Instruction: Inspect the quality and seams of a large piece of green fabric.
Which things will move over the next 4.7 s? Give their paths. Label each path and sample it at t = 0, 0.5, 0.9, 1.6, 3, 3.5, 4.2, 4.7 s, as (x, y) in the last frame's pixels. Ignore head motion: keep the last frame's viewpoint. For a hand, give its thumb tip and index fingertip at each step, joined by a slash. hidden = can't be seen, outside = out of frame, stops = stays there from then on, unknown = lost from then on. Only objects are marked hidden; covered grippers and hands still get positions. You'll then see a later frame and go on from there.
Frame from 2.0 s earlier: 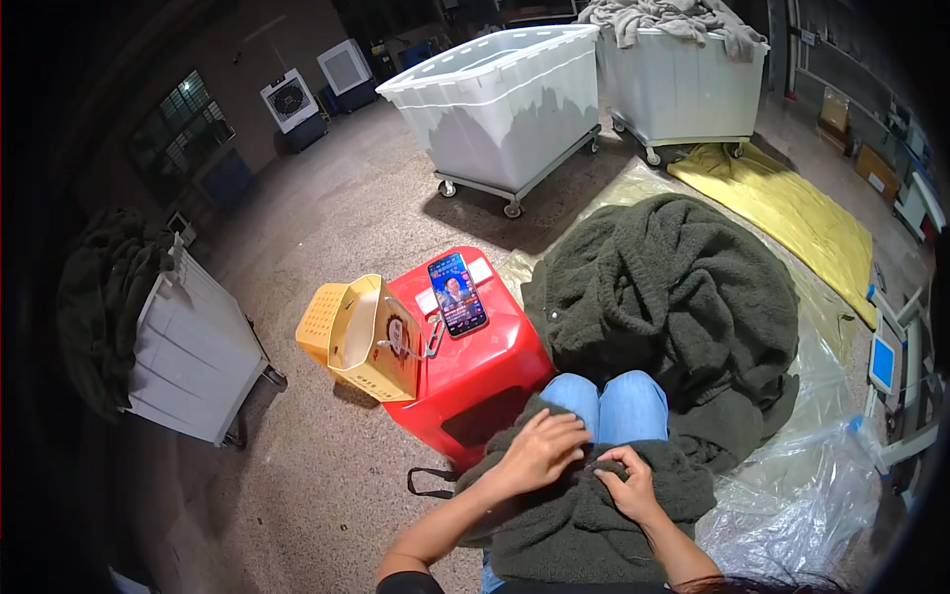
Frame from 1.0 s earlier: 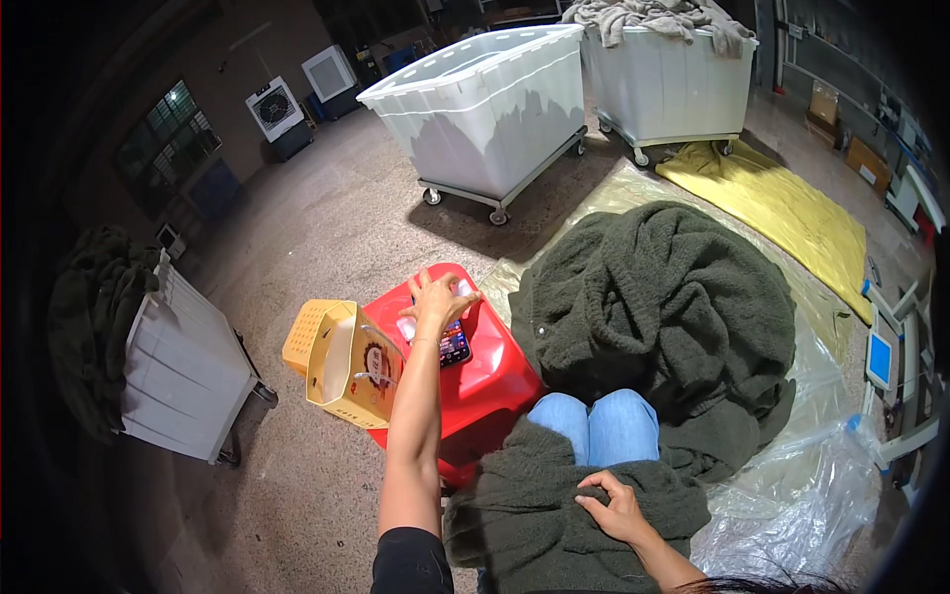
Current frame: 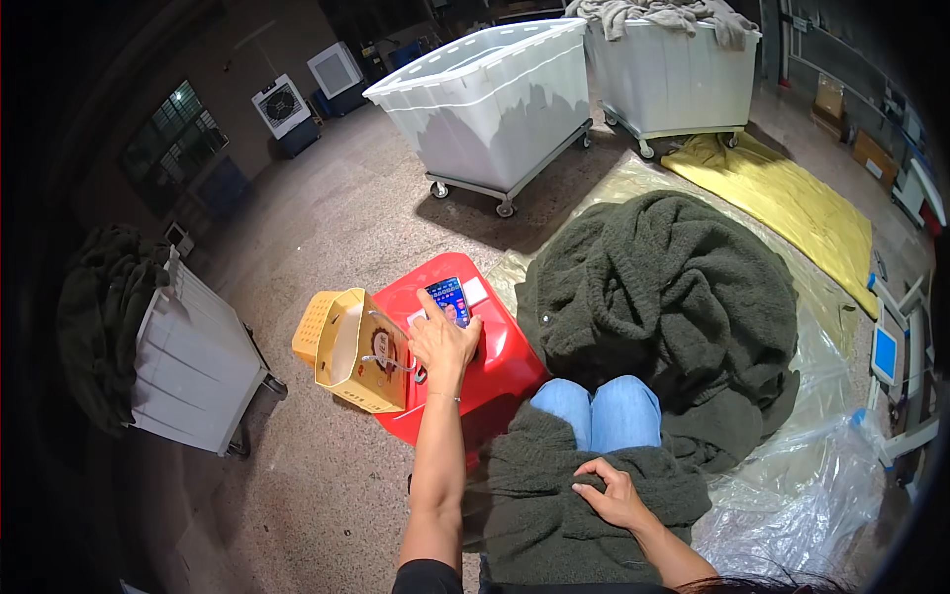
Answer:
dark green knitted garment: (567, 505) (569, 504) (565, 505) (568, 507) (565, 506) (566, 506) (567, 506) (593, 508)
left hand: (477, 320)/(416, 291) (462, 307)/(411, 296) (430, 328)/(430, 315) (514, 415)/(518, 405) (419, 339)/(434, 328) (415, 337)/(417, 322) (423, 339)/(429, 331) (503, 466)/(504, 449)

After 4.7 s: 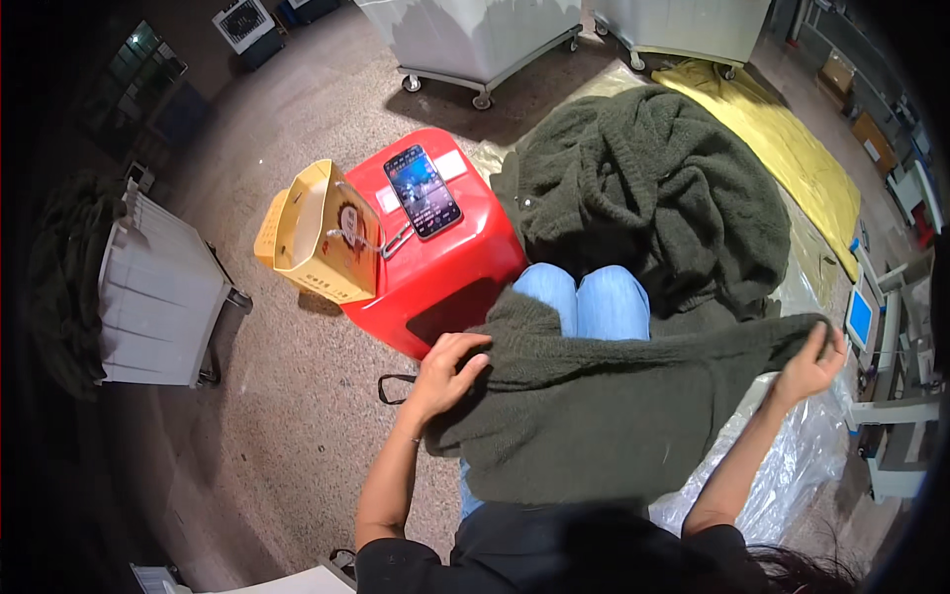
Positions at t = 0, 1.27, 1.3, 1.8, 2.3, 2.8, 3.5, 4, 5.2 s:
dark green knitted garment: (586, 408) (588, 388) (588, 385) (584, 381) (587, 373) (589, 379) (587, 378) (585, 381) (612, 394)
left hand: (485, 359)/(485, 340) (548, 394)/(550, 379) (547, 395)/(549, 381) (548, 392)/(545, 381) (537, 388)/(543, 381) (541, 385)/(545, 383) (548, 399)/(544, 392) (547, 401)/(542, 399) (604, 352)/(606, 342)
right hand: (820, 325)/(830, 325) (558, 445)/(547, 441) (561, 435)/(554, 431) (575, 421)/(573, 410) (570, 418)/(564, 403) (567, 414)/(568, 408) (565, 418)/(577, 412) (559, 429)/(576, 425) (632, 358)/(631, 339)

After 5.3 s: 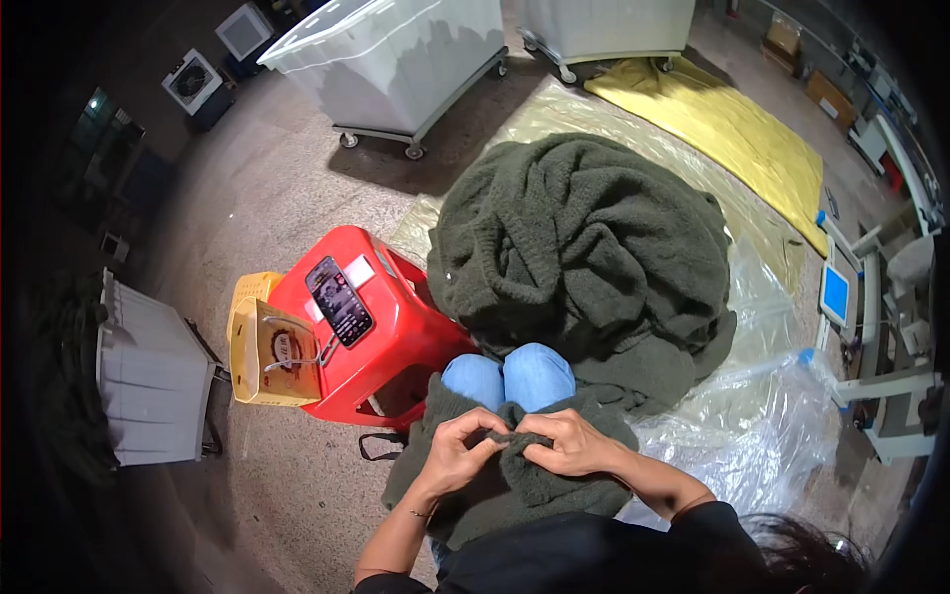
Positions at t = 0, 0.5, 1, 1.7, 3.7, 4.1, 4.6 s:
dark green knitted garment: (514, 472) (485, 482) (493, 477) (520, 477) (481, 482) stops
left hand: (501, 438)/(500, 431) (472, 452)/(476, 442) (445, 437)/(458, 440) (533, 440)/(536, 432) (483, 435)/(487, 427) (483, 440)/(481, 431) (485, 447)/(484, 441)
right hand: (530, 446)/(525, 439) (500, 452)/(501, 442) (580, 408)/(577, 397) (547, 434)/(552, 431) (502, 454)/(494, 453) (499, 452)/(489, 446) (497, 462)/(507, 460)

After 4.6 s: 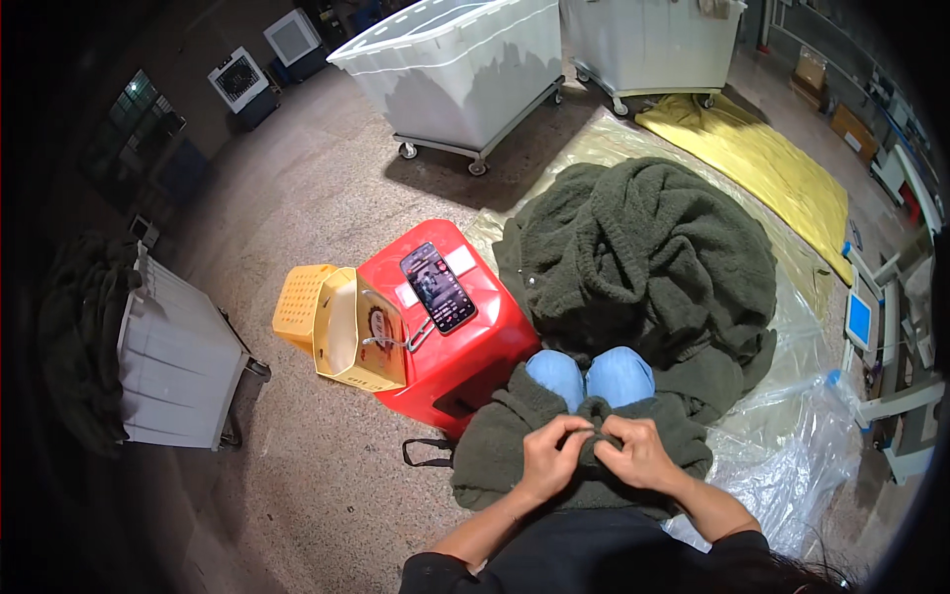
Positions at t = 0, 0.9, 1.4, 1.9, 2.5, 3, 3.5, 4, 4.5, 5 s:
dark green knitted garment: (585, 468) (596, 454) (594, 459) (584, 469) (612, 448) (587, 464) (581, 464) (583, 468) (591, 455) (590, 458)
left hand: (586, 432)/(586, 426) (553, 419)/(552, 418) (585, 416)/(585, 407) (570, 398)/(574, 392) (540, 399)/(545, 398) (582, 413)/(582, 406) (582, 423)/(578, 412) (586, 428)/(587, 421) (558, 426)/(557, 420) (573, 409)/(575, 403)
right hand: (603, 443)/(612, 441) (649, 389)/(647, 382) (595, 402)/(599, 406) (588, 421)/(599, 419) (691, 401)/(687, 378) (605, 433)/(603, 424) (609, 433)/(600, 418) (608, 441)/(611, 433) (661, 401)/(659, 395) (598, 407)/(597, 401)

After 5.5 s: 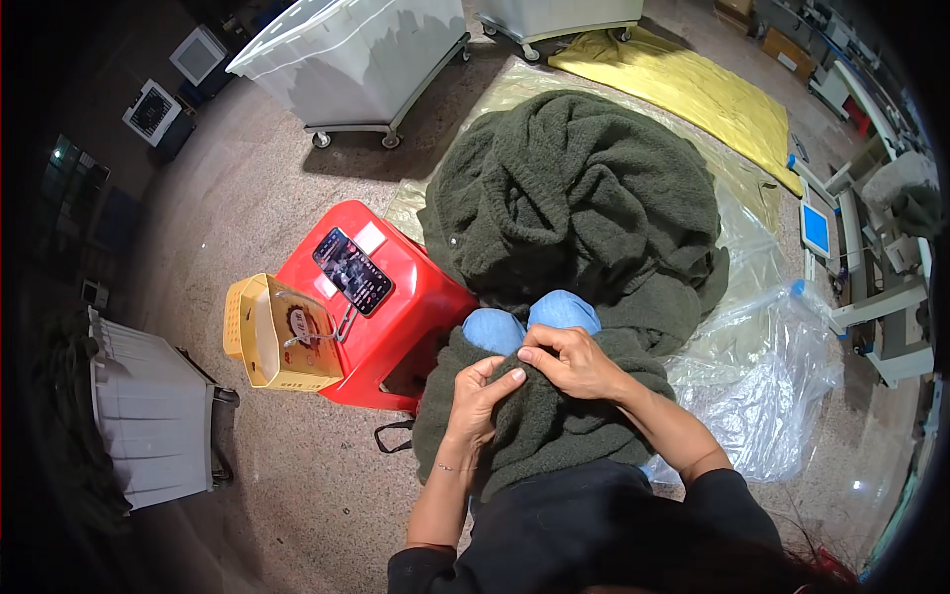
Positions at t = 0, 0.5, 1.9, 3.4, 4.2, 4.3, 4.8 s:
dark green knitted garment: (539, 416) (536, 420) (557, 404) (535, 430) stops
left hand: (521, 376)/(521, 363) (522, 373)/(517, 360) (470, 357)/(476, 358) (524, 392)/(519, 381) (525, 396)/(522, 387) (521, 393)/(518, 387) (519, 396)/(509, 388)
right hand: (525, 357)/(532, 356) (526, 363)/(536, 361) (630, 332)/(630, 321) (546, 384)/(529, 369) (548, 411)/(542, 394) (542, 414)/(542, 396) (536, 403)/(539, 396)

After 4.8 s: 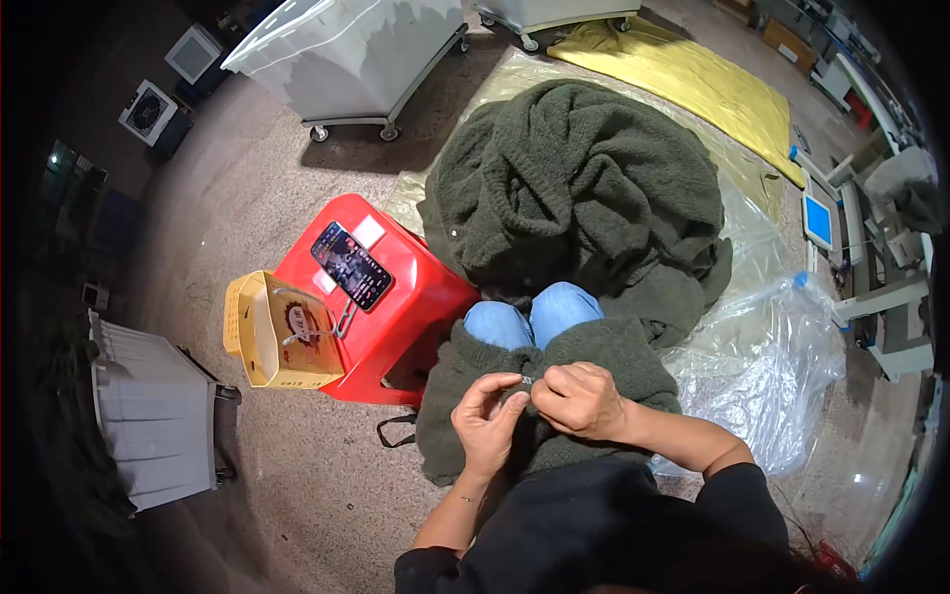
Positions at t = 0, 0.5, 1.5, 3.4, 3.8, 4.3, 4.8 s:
dark green knitted garment: (537, 431) (535, 433) (537, 430) (859, 505) (846, 487) (853, 163) (769, 121)
left hand: (523, 391)/(513, 383) (516, 391)/(511, 393) (515, 388)/(515, 386) (577, 412)/(584, 389) (554, 401)/(553, 382) (520, 390)/(518, 375) (545, 408)/(540, 391)

